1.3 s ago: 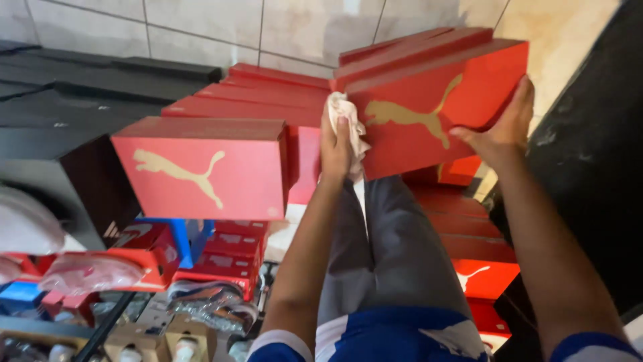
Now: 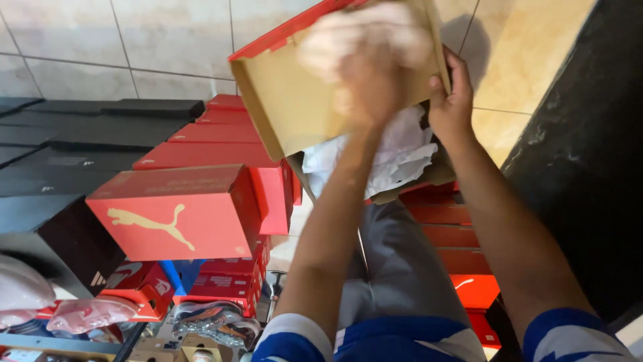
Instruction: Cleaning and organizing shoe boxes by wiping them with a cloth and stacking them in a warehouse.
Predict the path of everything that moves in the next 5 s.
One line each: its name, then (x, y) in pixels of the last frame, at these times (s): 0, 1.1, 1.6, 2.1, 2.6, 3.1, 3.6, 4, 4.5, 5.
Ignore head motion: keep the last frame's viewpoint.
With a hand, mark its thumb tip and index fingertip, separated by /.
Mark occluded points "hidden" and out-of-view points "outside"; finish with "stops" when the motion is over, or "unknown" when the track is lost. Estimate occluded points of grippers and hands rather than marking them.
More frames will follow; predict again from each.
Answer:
red Puma shoe box: (362, 121) (395, 158) (379, 141) (383, 140) (420, 217) (433, 214) (416, 184) (423, 186) (442, 199) (442, 199)
pale pink cloth: (362, 38) (316, 263) (299, 205) (296, 216) (337, 297) (387, 256) (384, 222) (399, 223) (436, 244) (443, 190)
red Puma shoe box: (360, 85) (360, 85) (360, 85) (360, 85) (360, 85) (360, 85) (360, 85) (360, 85) (360, 85) (376, 152)
left hand: (398, 63)/(387, 36) (309, 237)/(305, 250) (316, 187)/(296, 163) (299, 200)/(282, 173) (350, 284)/(347, 270) (408, 247)/(403, 234) (389, 218)/(391, 216) (412, 207)/(396, 190) (426, 231)/(428, 221) (345, 195)/(307, 187)
right hand: (434, 73)/(443, 46) (495, 114)/(483, 115) (429, 128)/(437, 111) (428, 139)/(423, 134) (479, 242)/(483, 223) (490, 234)/(491, 228) (472, 199)/(485, 193) (473, 201)/(477, 204) (481, 221)/(472, 222) (440, 177)/(461, 156)

